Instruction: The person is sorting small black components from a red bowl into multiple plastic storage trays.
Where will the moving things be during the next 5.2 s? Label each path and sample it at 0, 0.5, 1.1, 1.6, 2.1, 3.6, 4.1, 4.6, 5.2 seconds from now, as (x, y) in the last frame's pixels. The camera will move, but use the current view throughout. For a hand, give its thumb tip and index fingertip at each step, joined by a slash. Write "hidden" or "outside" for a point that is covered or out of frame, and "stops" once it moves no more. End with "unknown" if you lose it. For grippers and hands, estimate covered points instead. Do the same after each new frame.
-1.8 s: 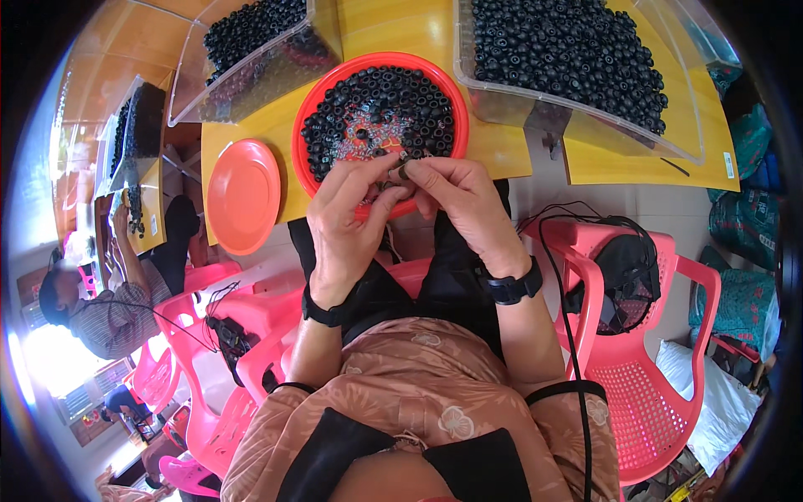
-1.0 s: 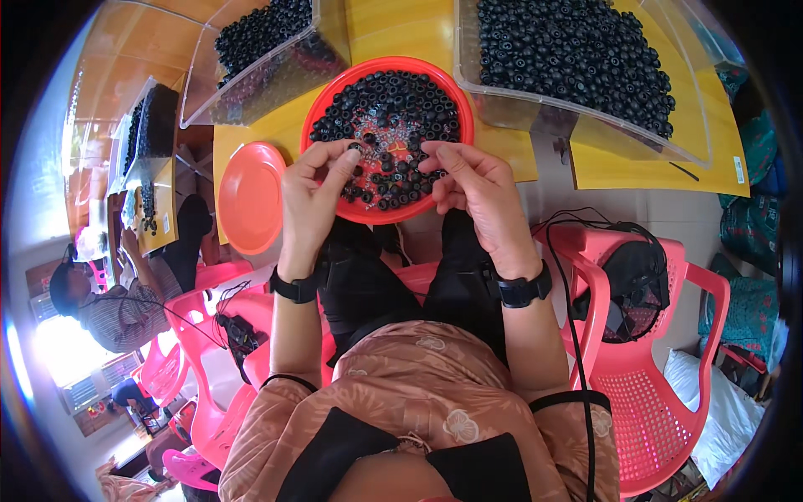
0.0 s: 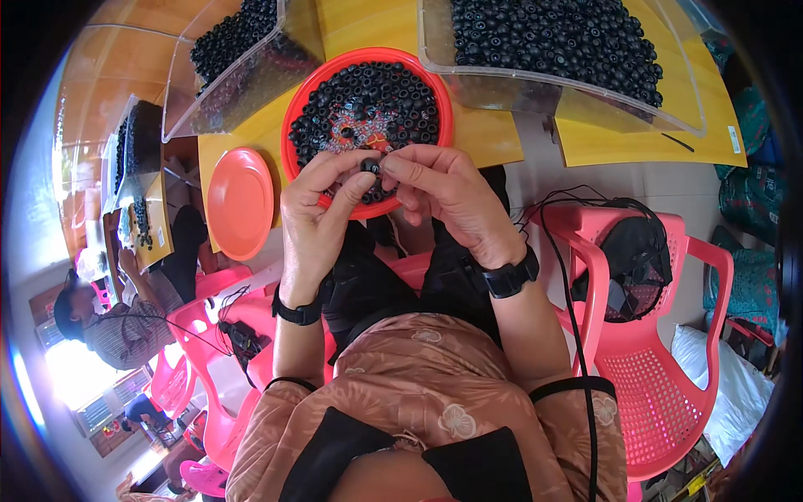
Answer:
right hand: (395, 170)/(383, 184) (396, 176)/(386, 186) (399, 165)/(388, 178) (395, 171)/(380, 179) (400, 167)/(392, 179) (396, 171)/(393, 189) (395, 173)/(388, 186) (396, 172)/(387, 184) (394, 167)/(383, 168)

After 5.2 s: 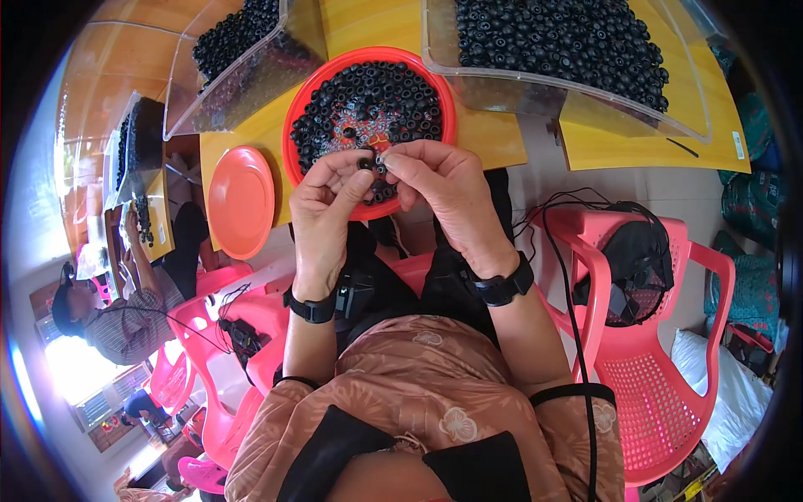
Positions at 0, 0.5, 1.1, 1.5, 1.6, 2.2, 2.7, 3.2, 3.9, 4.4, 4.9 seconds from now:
small black plastic wheel: (365, 164) (355, 166) (315, 220) (250, 326) (249, 353) (253, 438) (251, 426) (258, 422) (267, 376) (274, 348) (271, 347)
tiny silver metal bearing: (381, 159) (383, 158) (346, 190) (297, 267) (281, 298) (263, 438) (258, 443) (259, 431) hidden hidden hidden
left hand: (362, 181)/(368, 164) (348, 187)/(355, 160) (306, 235)/(319, 208) (255, 342)/(247, 316) (254, 366)/(245, 343) (259, 445)/(250, 431) (263, 437)/(249, 418) (268, 424)/(259, 406) (275, 373)/(272, 352) (279, 361)/(286, 349) (274, 361)/(287, 345)
right hand: (395, 168)/(384, 170) (394, 168)/(385, 169) (362, 195)/(353, 198) (311, 272)/(306, 269) (295, 305)/(291, 299) (280, 449)/(272, 436) (275, 453)/(265, 441) (279, 437)/(266, 434) (288, 397)/(262, 399) (294, 365)/(272, 357) (404, 188)/(401, 178)

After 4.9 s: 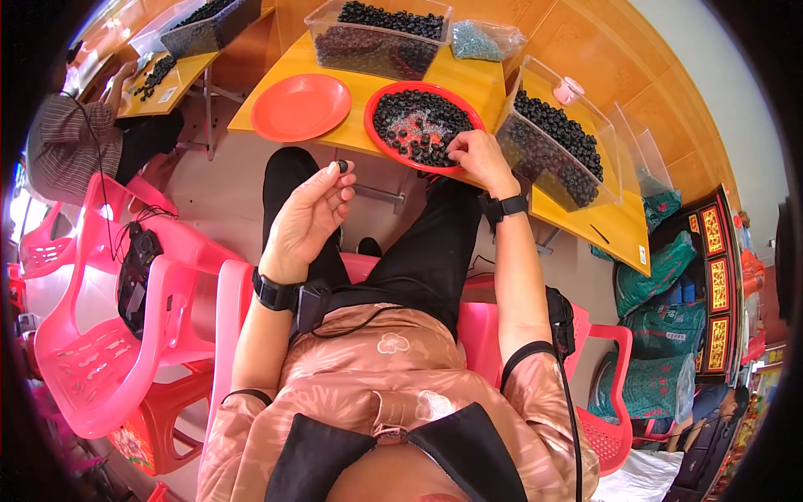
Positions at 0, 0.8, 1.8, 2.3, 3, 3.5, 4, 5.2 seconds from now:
small black plastic wheel: (341, 166) (338, 163) (337, 164) (336, 164) (362, 162) (354, 167) stops
small black plastic cap: hidden hidden hidden hidden (369, 145) (362, 155) (351, 158) (352, 160)
left hand: (331, 178)/(351, 177) (325, 175)/(346, 175) (326, 177)/(346, 176) (324, 176)/(345, 177) (350, 175)/(367, 173) (339, 181)/(356, 180) (338, 181)/(351, 182) (340, 180)/(355, 175)
right hand: (458, 162)/(458, 157) (439, 160)/(435, 159) (435, 152)/(433, 148) (421, 146)/(421, 145) (384, 152)/(365, 148) (372, 165)/(353, 161) (361, 172)/(349, 167) (365, 172)/(356, 166)

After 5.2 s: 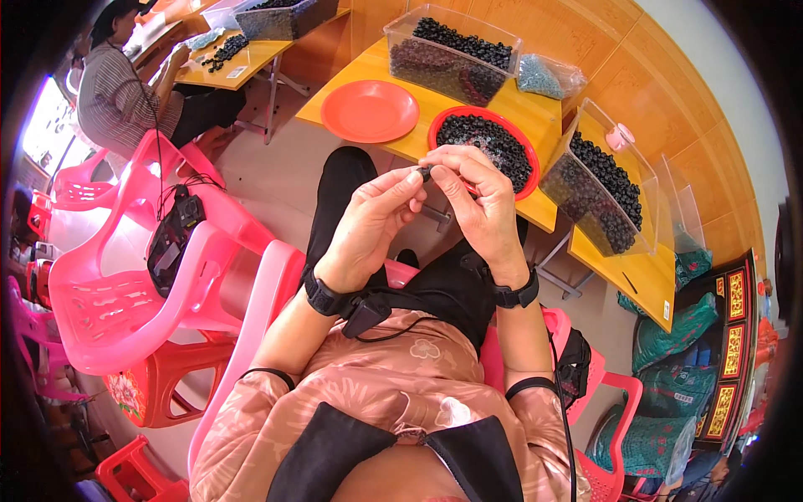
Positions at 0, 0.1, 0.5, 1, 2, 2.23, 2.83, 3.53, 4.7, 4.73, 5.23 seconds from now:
left hand: (413, 186)/(426, 184) (415, 186)/(427, 184) (413, 185)/(427, 183) (420, 191)/(430, 186) (407, 184)/(420, 181) (406, 183)/(420, 180) (417, 192)/(424, 198) (417, 196)/(426, 206) outside outside outside
right hand: (438, 183)/(431, 176) (439, 182)/(432, 177) (444, 180)/(438, 171) (442, 187)/(441, 176) (420, 193)/(417, 171) (421, 192)/(422, 166) (428, 201)/(443, 193) (431, 224)/(460, 228) (476, 189)/(471, 209) (478, 190)/(472, 209) (484, 192)/(479, 211)

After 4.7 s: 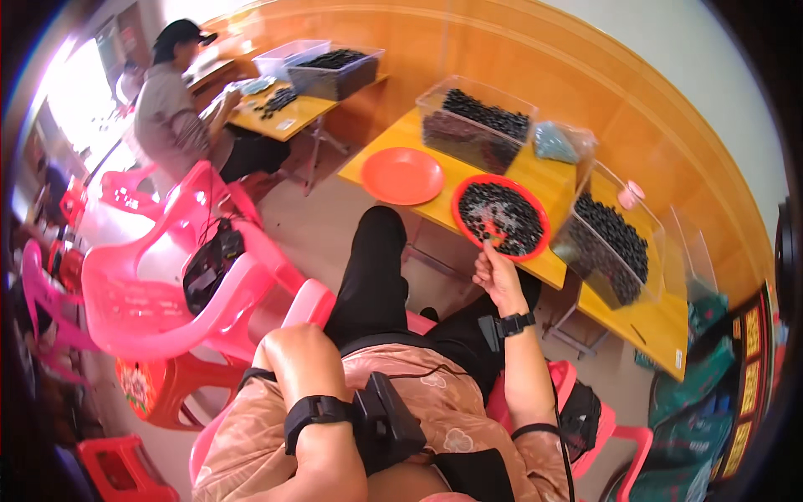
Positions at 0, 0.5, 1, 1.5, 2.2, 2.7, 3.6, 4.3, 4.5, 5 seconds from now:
left hand: outside outside outside (288, 247)/(292, 253) (335, 232)/(329, 239) (334, 220)/(330, 226) (455, 253)/(454, 257) (464, 299)/(462, 295) (463, 306)/(464, 303) (459, 305)/(459, 300)
right hand: (486, 249)/(481, 266) (491, 250)/(487, 267) (493, 253)/(490, 271) (492, 248)/(486, 265) (471, 253)/(468, 270) (473, 259)/(468, 273) (450, 270)/(445, 285) (526, 247)/(527, 246) (508, 241)/(516, 243) (501, 242)/(511, 244)

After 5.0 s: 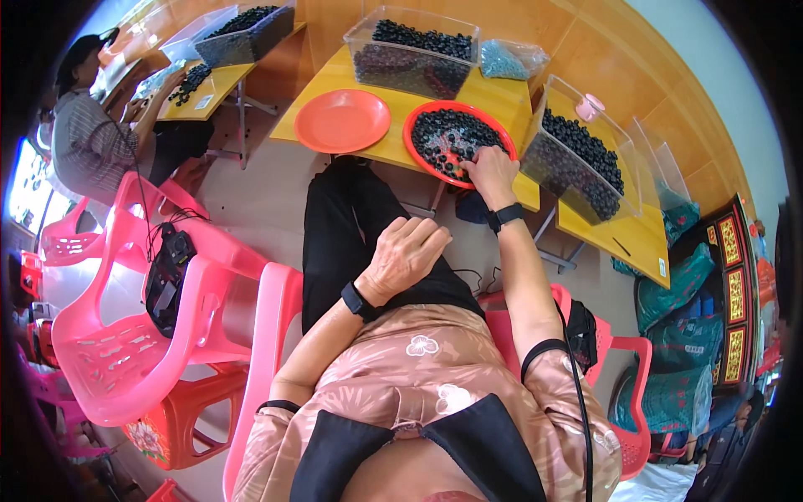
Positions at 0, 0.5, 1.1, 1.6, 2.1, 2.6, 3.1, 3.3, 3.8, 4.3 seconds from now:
small black plastic wheel: hidden (455, 143) (420, 184) (430, 188) (423, 184) (428, 192) (423, 193) (425, 195) (413, 191) (421, 191)
left hand: (447, 253)/(447, 249) (432, 194)/(437, 190) (408, 194)/(422, 191) (424, 201)/(436, 196) (417, 201)/(424, 195) (427, 213)/(429, 191) (417, 203)/(429, 206) (418, 202)/(432, 203) (401, 198)/(415, 203) (410, 197)/(423, 205)
right hand: (473, 172)/(484, 174) (462, 162)/(460, 151) (431, 204)/(423, 187) (440, 204)/(432, 189) (431, 202)/(425, 186) (442, 197)/(432, 211) (438, 207)/(435, 195) (432, 217)/(429, 194) (450, 189)/(446, 179) (502, 182)/(503, 177)

